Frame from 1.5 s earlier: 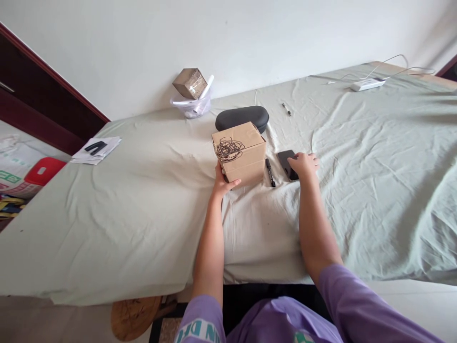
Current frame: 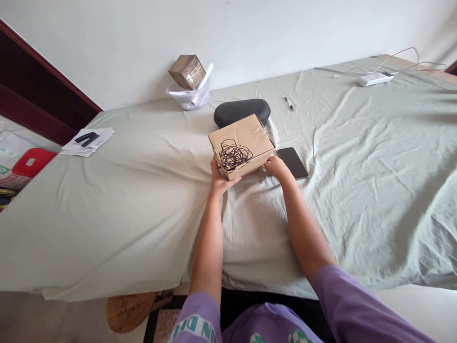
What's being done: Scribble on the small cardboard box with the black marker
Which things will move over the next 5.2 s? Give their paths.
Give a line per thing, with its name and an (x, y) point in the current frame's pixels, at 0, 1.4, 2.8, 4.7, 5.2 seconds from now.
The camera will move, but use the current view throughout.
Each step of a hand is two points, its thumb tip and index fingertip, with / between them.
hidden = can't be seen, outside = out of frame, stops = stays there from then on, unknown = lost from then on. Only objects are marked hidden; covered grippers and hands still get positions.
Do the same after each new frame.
small cardboard box with black scribbles: (241, 148) (240, 147) (241, 148) (239, 149) (226, 145)
black marker: hidden (267, 161) (273, 152) hidden (282, 179)
left hand: (241, 178)/(219, 155) (242, 178)/(221, 154) (241, 178)/(222, 153) (241, 178)/(222, 154) (238, 176)/(234, 161)
right hand: (261, 162)/(262, 166) (263, 160)/(262, 163) (272, 154)/(268, 158) unknown

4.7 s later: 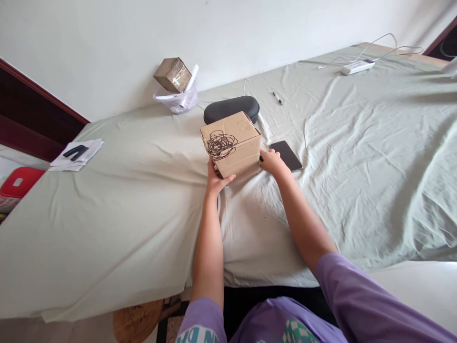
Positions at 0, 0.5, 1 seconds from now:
small cardboard box with black scribbles: (231, 147) (217, 144) (244, 141)
left hand: (235, 176)/(215, 154) (232, 173)/(228, 159) (223, 183)/(213, 168)

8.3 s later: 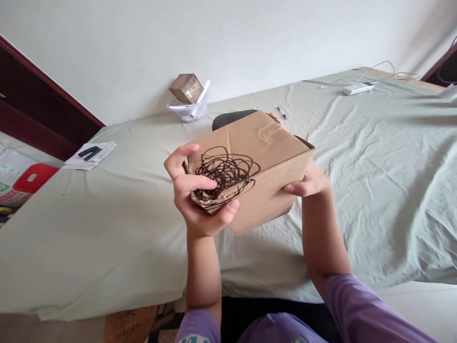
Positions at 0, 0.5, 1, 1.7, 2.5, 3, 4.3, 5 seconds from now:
small cardboard box with black scribbles: (246, 171) (232, 163) (238, 162) (245, 162) (242, 158) (238, 161) (220, 159) (217, 153)
black marker: hidden (273, 175) (264, 168) (330, 147) (278, 166) (274, 168) (263, 164) (279, 162)
black marker cap: hidden hidden hidden hidden hidden hidden (255, 167) (241, 159)
left hand: (241, 201)/(214, 189) (228, 176)/(211, 168) unknown
right hand: (282, 195)/(268, 118) (263, 163)/(259, 134) (264, 173)/(269, 173) (328, 124)/(303, 143) (248, 173)/(249, 174) (246, 170)/(253, 176) (262, 170)/(257, 160) (253, 158)/(250, 149)

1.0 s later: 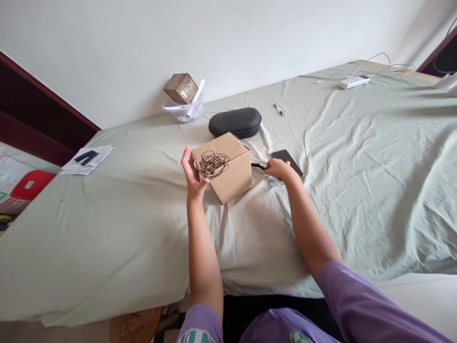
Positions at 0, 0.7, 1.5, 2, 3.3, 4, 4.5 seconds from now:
small cardboard box with black scribbles: (234, 162) (241, 161) (238, 158) (235, 160) (217, 160) (212, 154) (212, 154)
black marker: (261, 167) (325, 144) (274, 164) (270, 166) (260, 163) (275, 161) (277, 152)
black marker cap: hidden hidden hidden hidden (253, 165) (239, 158) (243, 164)
right hand: (262, 171)/(267, 172) (321, 121)/(298, 140) (245, 172)/(245, 174) (242, 170)/(249, 175) (260, 169)/(254, 158) (248, 158)/(244, 149) (250, 142)/(242, 156)

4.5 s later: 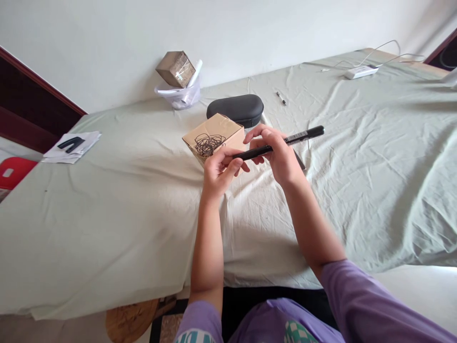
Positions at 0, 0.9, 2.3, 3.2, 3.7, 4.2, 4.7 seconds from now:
small cardboard box with black scribbles: (214, 141) (214, 141) (218, 148) (231, 144) (230, 137) (226, 142) (226, 144)
smartphone: (298, 162) (298, 162) (298, 162) (298, 162) (298, 162) (298, 162) (284, 154)
black marker: (288, 141) (282, 138) (292, 130) (262, 160) stops
black marker cap: (244, 155) (245, 155) (268, 150) hidden hidden hidden (265, 164)
left hand: (243, 159)/(245, 156) (245, 161)/(248, 149) (218, 161)/(183, 132) (229, 173)/(186, 129) (222, 177)/(173, 123) (226, 175)/(175, 123) (229, 174)/(183, 125)
right hand: (259, 129)/(249, 145) (252, 140)/(237, 141) (270, 128)/(268, 141) (262, 160)/(262, 133) (265, 174)/(256, 125) (264, 150)/(272, 124) (275, 157)/(282, 152)

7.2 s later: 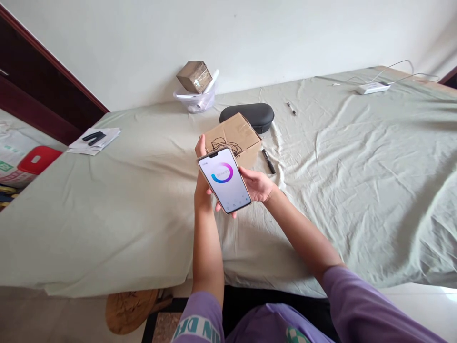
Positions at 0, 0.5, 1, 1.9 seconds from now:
smartphone: (224, 180) (289, 142) (294, 160) (296, 161)
right hand: (231, 170)/(211, 179) (302, 130)/(274, 138) (290, 158)/(298, 157) (266, 168)/(270, 158)

